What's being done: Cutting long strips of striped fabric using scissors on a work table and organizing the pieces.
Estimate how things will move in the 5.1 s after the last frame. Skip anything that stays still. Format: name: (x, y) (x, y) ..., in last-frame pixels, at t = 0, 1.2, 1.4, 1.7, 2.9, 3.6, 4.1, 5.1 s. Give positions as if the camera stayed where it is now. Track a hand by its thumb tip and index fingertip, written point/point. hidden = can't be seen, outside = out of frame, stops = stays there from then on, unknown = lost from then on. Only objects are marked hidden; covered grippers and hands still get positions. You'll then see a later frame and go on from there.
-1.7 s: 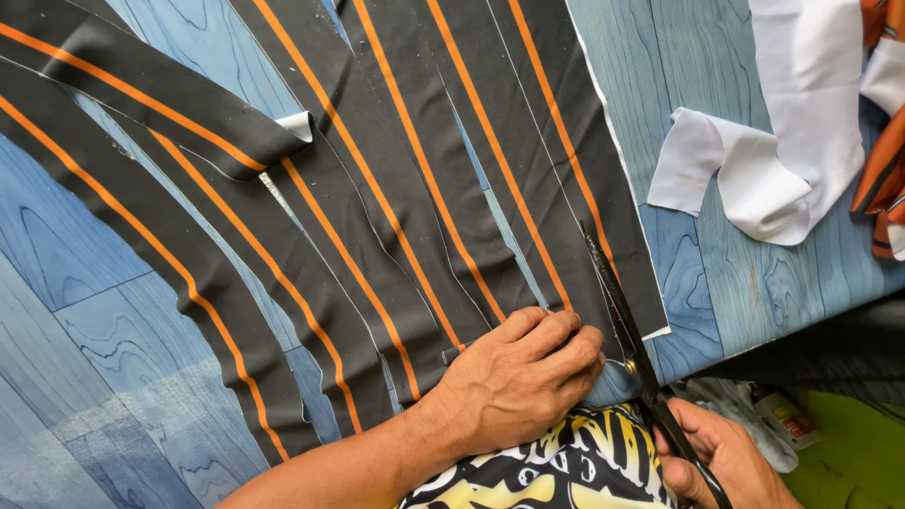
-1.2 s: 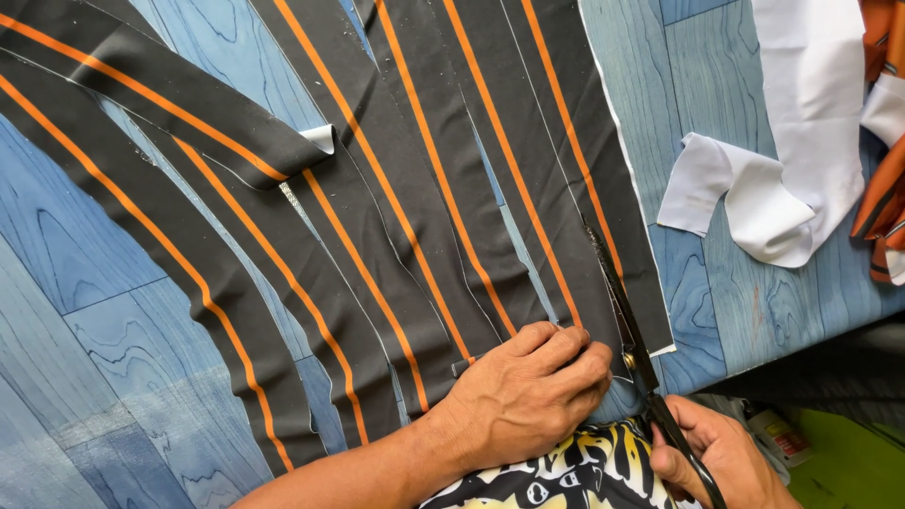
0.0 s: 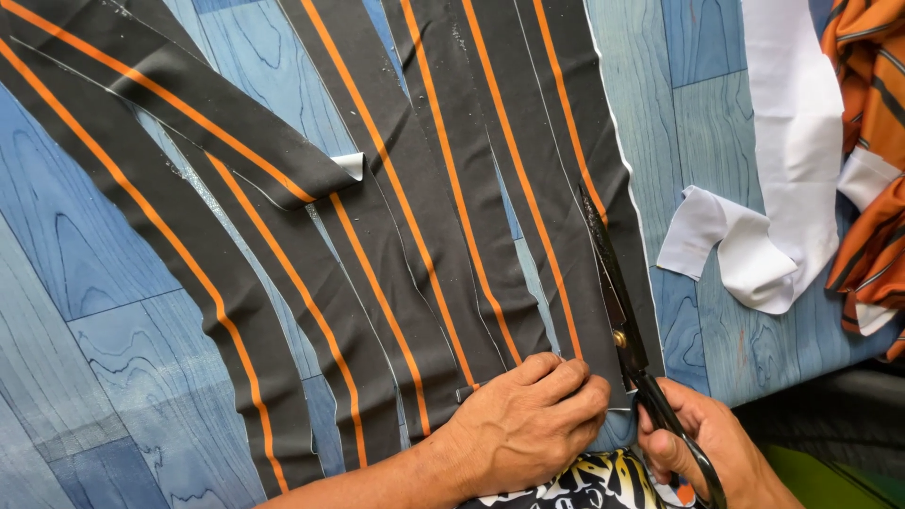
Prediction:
black tailor's scissors: (624, 342) (622, 312) (622, 311) (617, 293) (604, 242) (598, 217) (585, 198) (565, 127)
black strip with orange stripe: (520, 170) (521, 158) (520, 157) (521, 157) (524, 145) (521, 138) (518, 133) (515, 118)
left hand: (596, 412)/(595, 406) (592, 408)/(588, 407) (593, 409)/(589, 407) (593, 411)/(588, 411) (597, 419)/(588, 418) (598, 422)/(590, 420) (599, 420)/(583, 426) (602, 416)/(579, 428)
right hand: (652, 437)/(644, 436) (633, 404)/(640, 405) (635, 402)/(640, 406) (640, 387)/(643, 398) (645, 329)/(623, 343) (643, 297)/(622, 327) (611, 272)/(619, 311) (615, 185)/(592, 241)

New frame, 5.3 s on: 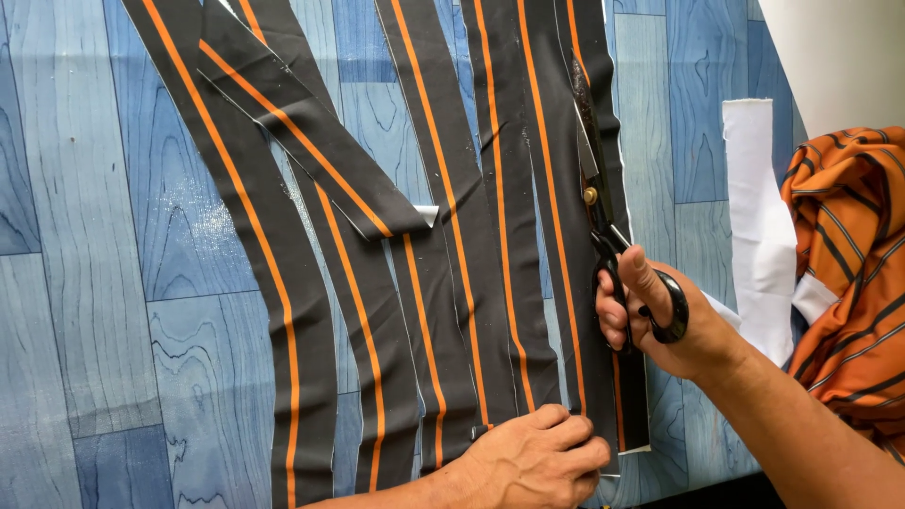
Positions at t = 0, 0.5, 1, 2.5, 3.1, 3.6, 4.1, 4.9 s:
black tailor's scissors: (597, 199) (594, 181) (588, 164) (577, 107) (578, 77) (577, 46) (584, 18) (578, 4)
black strip with orange stripe: (554, 195) (553, 194) (553, 192) (555, 186) (557, 180) stops
left hand: (599, 461)/(578, 475) (600, 463)/(579, 476) (600, 467)/(579, 477) (602, 465)/(582, 466) (603, 455)/(583, 468) (603, 463)/(592, 456) (596, 467)/(598, 460) (596, 464)/(605, 458)
right hand: (637, 248)/(604, 297) (631, 228)/(605, 274) (618, 209)/(604, 254) (616, 138)/(595, 195) (612, 108)/(597, 167) (610, 72)/(597, 133) (619, 41)/(603, 108) (604, 34)/(605, 92)

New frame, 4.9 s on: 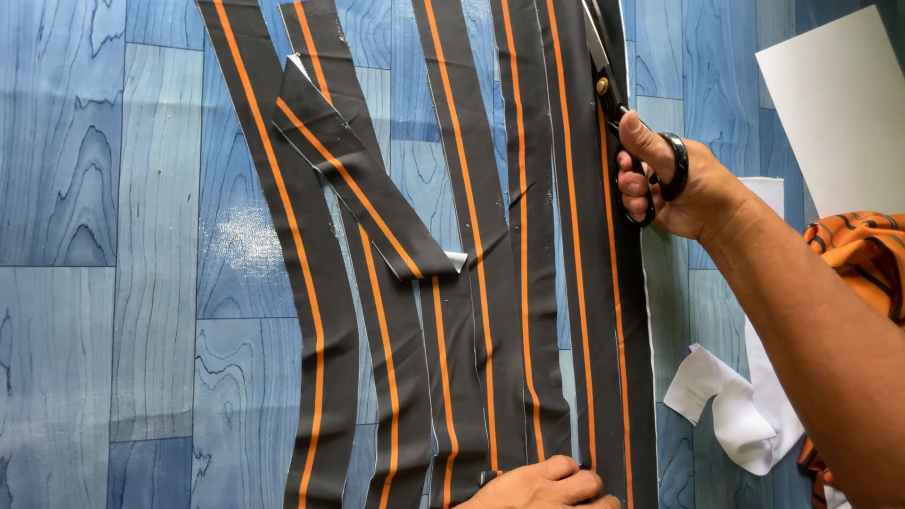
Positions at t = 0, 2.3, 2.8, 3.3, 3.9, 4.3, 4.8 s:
black tailor's scissors: (608, 91) hidden hidden (655, 46) stops
black strip with orange stripe: (580, 229) hidden hidden (562, 307) stops
left hand: outside outside outside outside outside outside (294, 242)/(300, 211)

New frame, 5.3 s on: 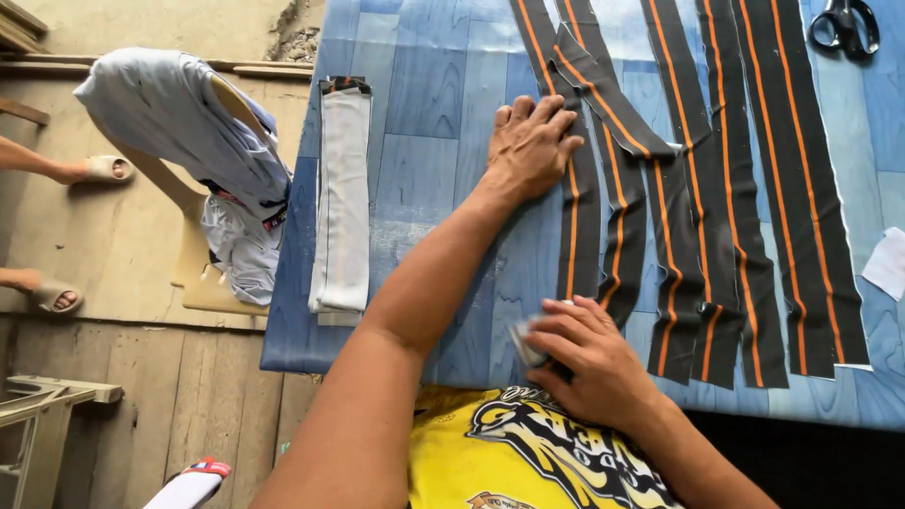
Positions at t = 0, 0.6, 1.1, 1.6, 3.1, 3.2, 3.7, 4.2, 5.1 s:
black strip with orange stripe: (577, 191) (573, 204) (561, 210) (558, 182) (558, 182) (558, 182) (558, 182) hidden hidden
black strip with orange stripe: (662, 173) (662, 173) (662, 173) (653, 174) (599, 168) (603, 177) (614, 166) (564, 187) (553, 86)
left hand: (579, 140)/(573, 117) (575, 113)/(567, 94) (575, 104)/(563, 91) (574, 37)/(572, 33) (586, 2)/(569, 1) outside/(552, 0) outside outside (539, 19)/outside
right hand: (525, 371)/(526, 340) (625, 372)/(623, 371) (571, 371)/(585, 350) (623, 376)/(629, 354) (644, 362)/(655, 347) (624, 370)/(645, 349) (681, 374)/(687, 363) (618, 351)/(623, 345) (645, 349)/(653, 332)

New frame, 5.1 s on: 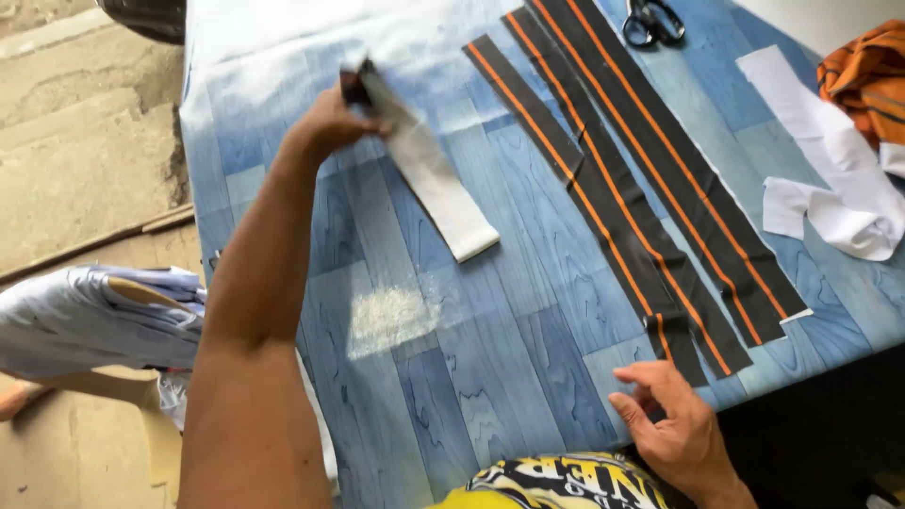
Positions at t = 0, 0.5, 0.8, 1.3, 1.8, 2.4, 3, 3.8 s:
black strip with orange stripe: (431, 177) (422, 144) stops
black strip with orange stripe: (662, 173) (662, 173) (662, 173) (659, 161) (651, 143) (635, 177) (592, 200) (625, 309)
left hand: (391, 129)/(377, 94) (559, 192)/(574, 185) (565, 179)/(588, 126) (579, 18)/outside outside (525, 15)/(508, 13) (490, 54)/(479, 46) (505, 121)/(497, 107)
right hand: (616, 398)/(616, 376) (733, 348)/(737, 336) (721, 364)/(729, 337) (761, 330)/(763, 305) (789, 310)/(786, 300) (760, 357)/(758, 350) (684, 354)/(689, 351) unknown

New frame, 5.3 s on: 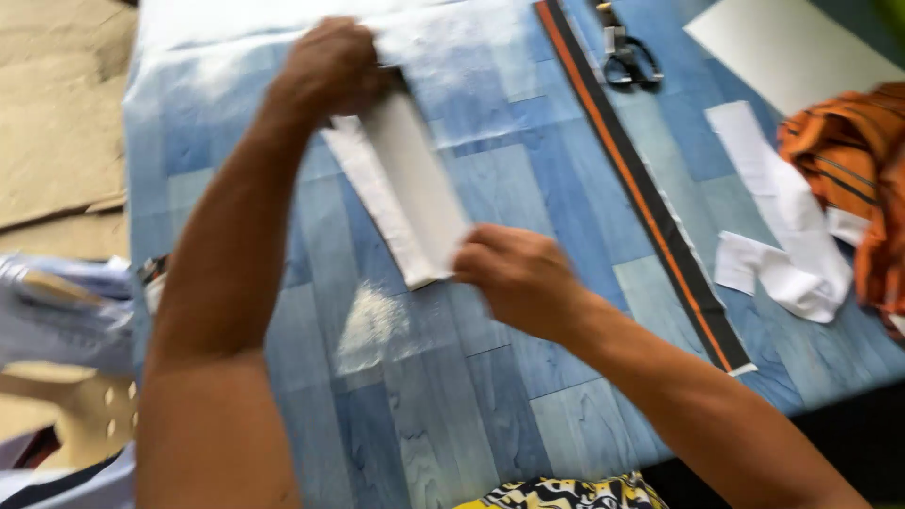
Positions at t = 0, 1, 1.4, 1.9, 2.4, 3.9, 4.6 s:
black strip with orange stripe: (417, 170) (112, 375) (196, 418) (196, 418) (196, 418) (116, 446) (122, 426)
white-edged black strip with orange stripe: (639, 191) (639, 191) (639, 191) (661, 214) hidden hidden hidden
left hand: (376, 82)/(362, 80) (144, 245)/(132, 233) (163, 293)/(125, 239) (314, 371)/(322, 329) outside/(195, 477) (174, 486)/(176, 454) (170, 491)/(166, 451)
right hand: (464, 260)/(461, 275) (158, 507)/(148, 484) (324, 494)/(306, 462) (737, 386)/(736, 384) (683, 355)/(679, 352) (180, 492)/(163, 487) (221, 497)/(222, 487)

